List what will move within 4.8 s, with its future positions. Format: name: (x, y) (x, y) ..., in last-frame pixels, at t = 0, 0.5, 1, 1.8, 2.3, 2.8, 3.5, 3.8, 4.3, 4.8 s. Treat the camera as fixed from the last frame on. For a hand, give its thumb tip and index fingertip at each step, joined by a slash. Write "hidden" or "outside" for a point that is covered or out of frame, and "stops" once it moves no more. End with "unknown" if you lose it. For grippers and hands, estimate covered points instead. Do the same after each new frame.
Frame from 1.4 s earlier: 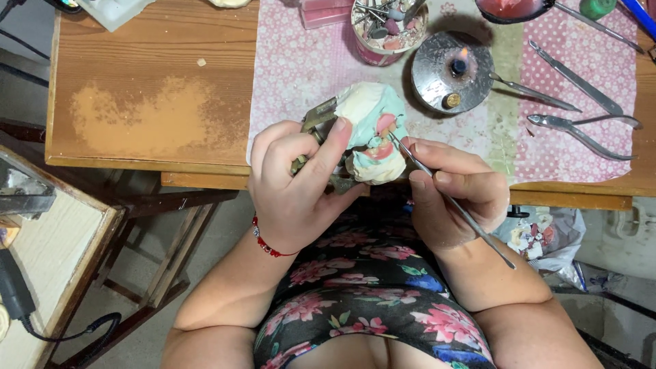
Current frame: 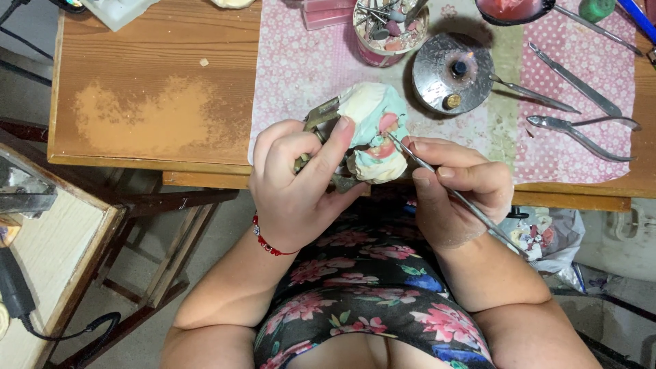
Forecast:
thin metal wax carving tool: (457, 196) (466, 192) (468, 193) (473, 178) (474, 177) (475, 181) (478, 177) (474, 178) stops
right hand: (423, 176)/(449, 179) (424, 172)/(450, 176) (427, 173)/(454, 176) (443, 167)/(466, 166) (440, 159)/(466, 164) (437, 163)/(462, 166) (447, 158)/(469, 162) (440, 158)/(466, 163) (440, 159)/(465, 164) (435, 164)/(461, 167)

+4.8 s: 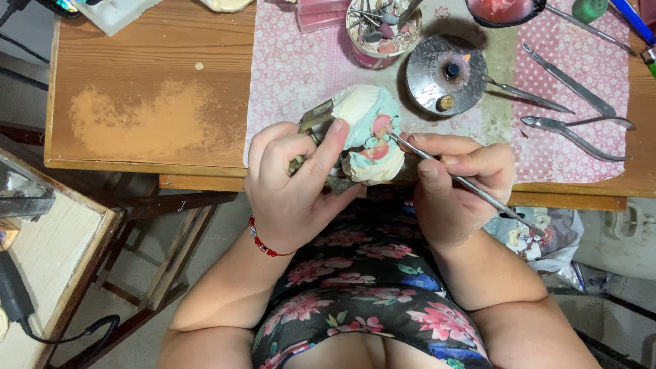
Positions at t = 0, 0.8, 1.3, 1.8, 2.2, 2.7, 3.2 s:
thin metal wax carving tool: (465, 183) (464, 186) (502, 176) outside outside outside hidden
right hand: (428, 166)/(454, 168) (427, 169)/(452, 171) (462, 162)/(484, 157) outside outside outside outside

